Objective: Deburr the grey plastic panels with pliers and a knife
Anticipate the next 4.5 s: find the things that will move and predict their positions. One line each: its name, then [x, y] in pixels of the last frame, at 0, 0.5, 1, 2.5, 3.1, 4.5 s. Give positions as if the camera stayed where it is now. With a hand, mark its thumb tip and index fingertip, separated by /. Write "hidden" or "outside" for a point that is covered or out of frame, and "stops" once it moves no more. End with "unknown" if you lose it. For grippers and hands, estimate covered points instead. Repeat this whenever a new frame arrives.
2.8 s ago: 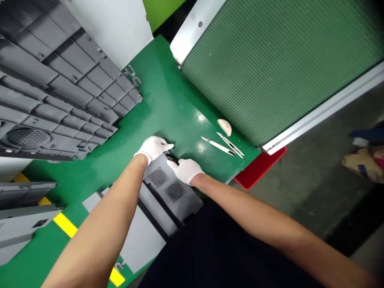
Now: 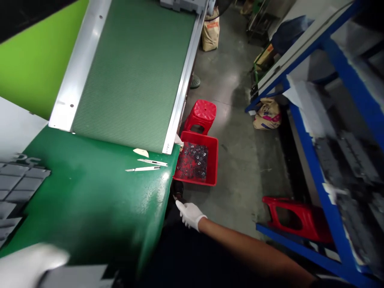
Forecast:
grey plastic panel: [76, 269] [79, 255] [79, 255] [93, 280] [91, 275] [71, 286]
red and black cutting pliers: [176, 198] [172, 203] [177, 214] [153, 218] [148, 210] [145, 208]
right hand: [177, 201]/[180, 215] [173, 204]/[178, 218] [175, 220]/[181, 223] [149, 224]/[160, 221] [145, 216]/[160, 212] [141, 215]/[155, 210]

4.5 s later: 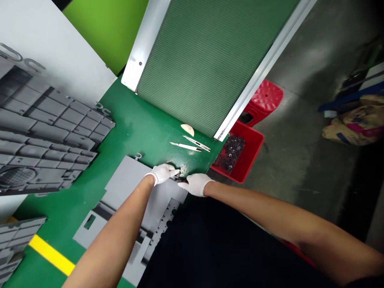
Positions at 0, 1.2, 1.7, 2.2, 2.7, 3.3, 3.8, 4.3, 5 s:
grey plastic panel: [129, 218] [130, 218] [144, 202] [139, 206] [138, 219] [163, 223] [167, 225] [163, 228] [150, 234]
red and black cutting pliers: [181, 180] [179, 179] [199, 183] [199, 188] [180, 181] [168, 177] [161, 181] [151, 181] [148, 176]
left hand: [180, 171]/[174, 177] [179, 168]/[173, 174] [213, 152]/[212, 148] [147, 153]/[138, 157] [145, 153]/[140, 164] [158, 161]/[152, 172] [154, 164]/[149, 175] [147, 164]/[144, 174] [146, 163]/[145, 169]
right hand: [178, 185]/[188, 184] [177, 183]/[188, 184] [200, 183]/[201, 196] [197, 190]/[201, 197] [176, 182]/[182, 188] [166, 180]/[174, 181] [158, 185]/[167, 182] [147, 187]/[162, 182] [144, 178]/[159, 178]

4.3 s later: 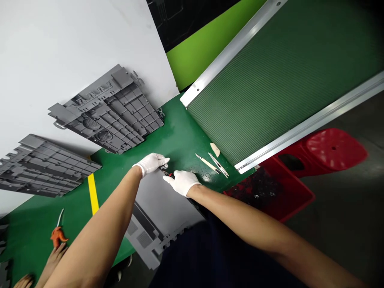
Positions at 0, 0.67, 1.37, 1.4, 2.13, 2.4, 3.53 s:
grey plastic panel: [161, 214] [151, 212] [150, 209] [150, 210] [152, 214] stops
right hand: [165, 176]/[176, 180] [165, 170]/[175, 176] [175, 181]/[176, 177] [175, 181]/[176, 177] [177, 183]/[180, 180] [172, 181]/[176, 180] [164, 171]/[176, 178]

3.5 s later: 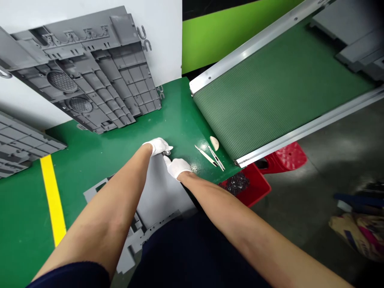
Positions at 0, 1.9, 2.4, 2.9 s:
grey plastic panel: [149, 204] [161, 175] [148, 188] [115, 218]
red and black cutting pliers: [168, 158] [205, 171] [192, 171] [192, 171]
white utility knife: [206, 156] [206, 156] [197, 149] hidden
left hand: [175, 150]/[168, 153] [160, 139]/[151, 143] unknown
right hand: [164, 158]/[173, 167] [204, 175]/[209, 173] [205, 152]/[202, 154] unknown

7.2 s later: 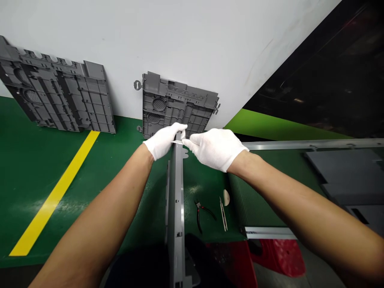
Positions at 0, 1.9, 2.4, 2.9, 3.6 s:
white utility knife: [185, 143] hidden hidden [201, 179] [206, 244]

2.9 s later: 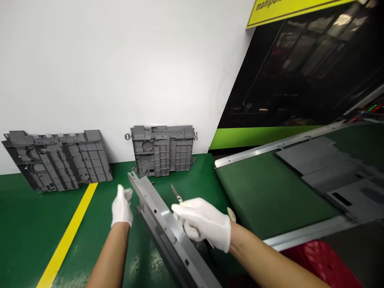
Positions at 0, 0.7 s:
grey plastic panel: [168, 236] [172, 244]
white utility knife: [182, 202] [198, 260]
right hand: [171, 206]/[182, 221] [182, 280]/[186, 276]

